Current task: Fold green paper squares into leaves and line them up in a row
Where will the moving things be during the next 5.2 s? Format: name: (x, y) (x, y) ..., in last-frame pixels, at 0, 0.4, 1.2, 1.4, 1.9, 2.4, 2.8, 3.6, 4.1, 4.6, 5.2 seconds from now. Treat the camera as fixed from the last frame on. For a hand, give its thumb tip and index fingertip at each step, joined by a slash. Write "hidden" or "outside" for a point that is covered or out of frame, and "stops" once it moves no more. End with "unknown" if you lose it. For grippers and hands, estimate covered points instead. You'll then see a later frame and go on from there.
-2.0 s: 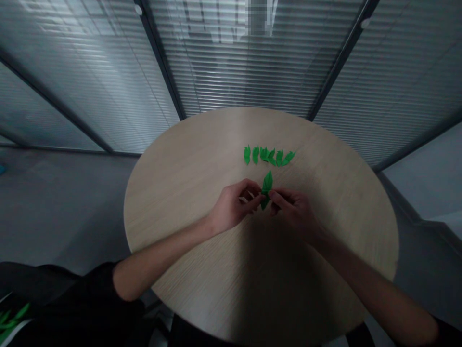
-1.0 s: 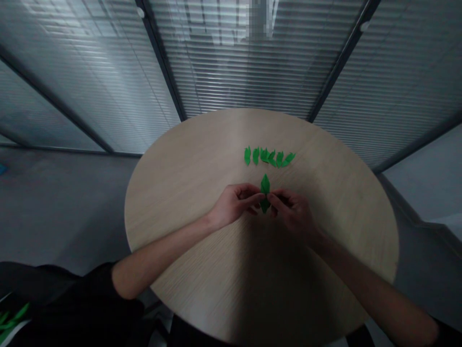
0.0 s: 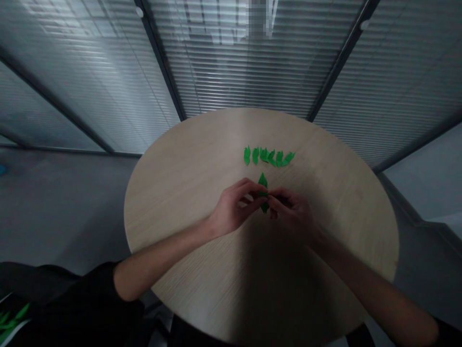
green folded paper leaf: (263, 192) (263, 194) (264, 195) (265, 196) (265, 197) (265, 199) stops

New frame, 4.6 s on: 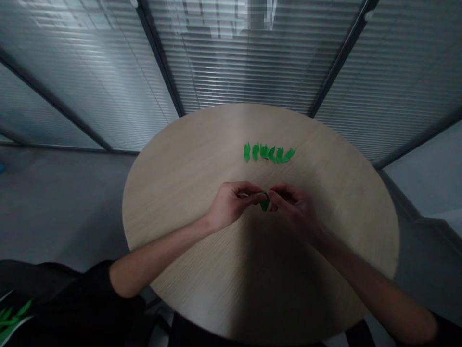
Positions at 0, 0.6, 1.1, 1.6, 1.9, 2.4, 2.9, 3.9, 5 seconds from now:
green folded paper leaf: (265, 200) (266, 198) (265, 200) (265, 202) (265, 201) (265, 196) (262, 190) (263, 189) (266, 186)
left hand: (266, 197)/(265, 197) (268, 198)/(266, 198) (267, 200)/(265, 200) (267, 195)/(265, 200) (268, 196)/(266, 198) (268, 200)/(265, 201) (266, 188)/(259, 192) (267, 190)/(262, 195) (263, 186)/(263, 182)
right hand: (267, 192)/(267, 195) (267, 189)/(269, 195) (267, 193)/(266, 196) (267, 194)/(267, 197) (267, 191)/(267, 194) (267, 191)/(268, 196) (263, 196)/(264, 199) (260, 197)/(258, 206) (263, 195)/(260, 200)

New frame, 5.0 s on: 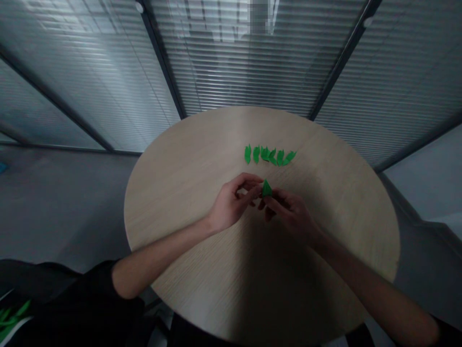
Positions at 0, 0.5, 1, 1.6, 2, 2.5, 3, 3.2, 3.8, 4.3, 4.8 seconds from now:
left hand: (263, 189)/(263, 185) (260, 192)/(260, 192) (262, 193)/(259, 195) (263, 187)/(264, 186) (262, 188)/(264, 188) (265, 191)/(264, 188) (263, 188)/(263, 186) (263, 190)/(263, 186) (261, 189)/(262, 185) (263, 191)/(260, 191) (260, 195)/(262, 194)
right hand: (263, 197)/(260, 202) (263, 198)/(260, 205) (273, 189)/(273, 186) (267, 196)/(265, 200) (265, 198)/(265, 203) (265, 198)/(264, 202) (265, 198)/(264, 203) (264, 198)/(264, 203) (264, 198)/(264, 203) (268, 193)/(268, 197) (272, 191)/(269, 193)

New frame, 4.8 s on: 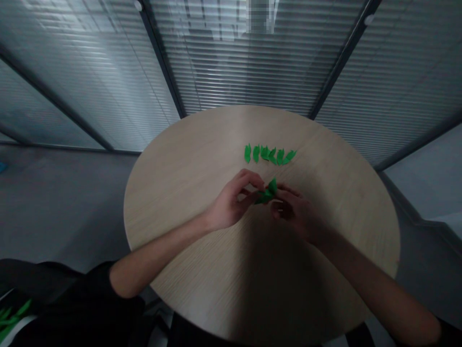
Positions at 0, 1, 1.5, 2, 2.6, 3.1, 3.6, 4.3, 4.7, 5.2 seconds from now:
green folded paper leaf: (268, 192) (263, 186) (264, 195) (263, 197) (264, 196) (264, 197) stops
left hand: (260, 194)/(262, 193) (259, 185)/(258, 187) (264, 188)/(259, 194) (262, 189)/(264, 186) (262, 191)/(263, 185) (262, 194)/(258, 189) (261, 198)/(257, 194) (258, 199)/(259, 197) stops
right hand: (272, 191)/(269, 192) (270, 193)/(269, 191) (265, 198)/(264, 200) (266, 201)/(263, 203) (266, 199)/(265, 203) (266, 200)/(265, 203) (265, 203)/(266, 207) stops

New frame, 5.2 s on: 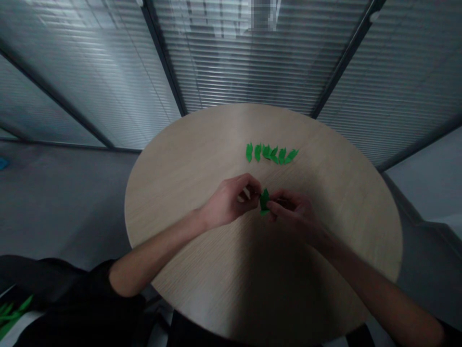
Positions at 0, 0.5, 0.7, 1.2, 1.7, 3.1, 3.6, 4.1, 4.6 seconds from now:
left hand: (259, 200)/(258, 196) (259, 199)/(259, 197) (259, 200)/(259, 196) (262, 198)/(263, 195) (263, 198)/(262, 196) (264, 198)/(261, 197) (264, 199)/(258, 198) (265, 197)/(252, 188) (261, 181)/(257, 180)

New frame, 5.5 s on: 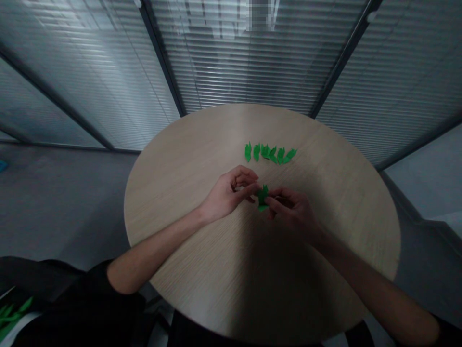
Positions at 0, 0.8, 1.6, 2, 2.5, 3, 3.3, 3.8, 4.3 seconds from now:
left hand: (263, 188)/(256, 182) (260, 192)/(257, 192) (255, 197)/(253, 196) (248, 178)/(241, 189) (224, 167)/(217, 178) stops
right hand: (263, 199)/(264, 202) (265, 193)/(261, 195) (273, 184)/(271, 187) (278, 181)/(276, 185) (287, 178)/(298, 190) stops

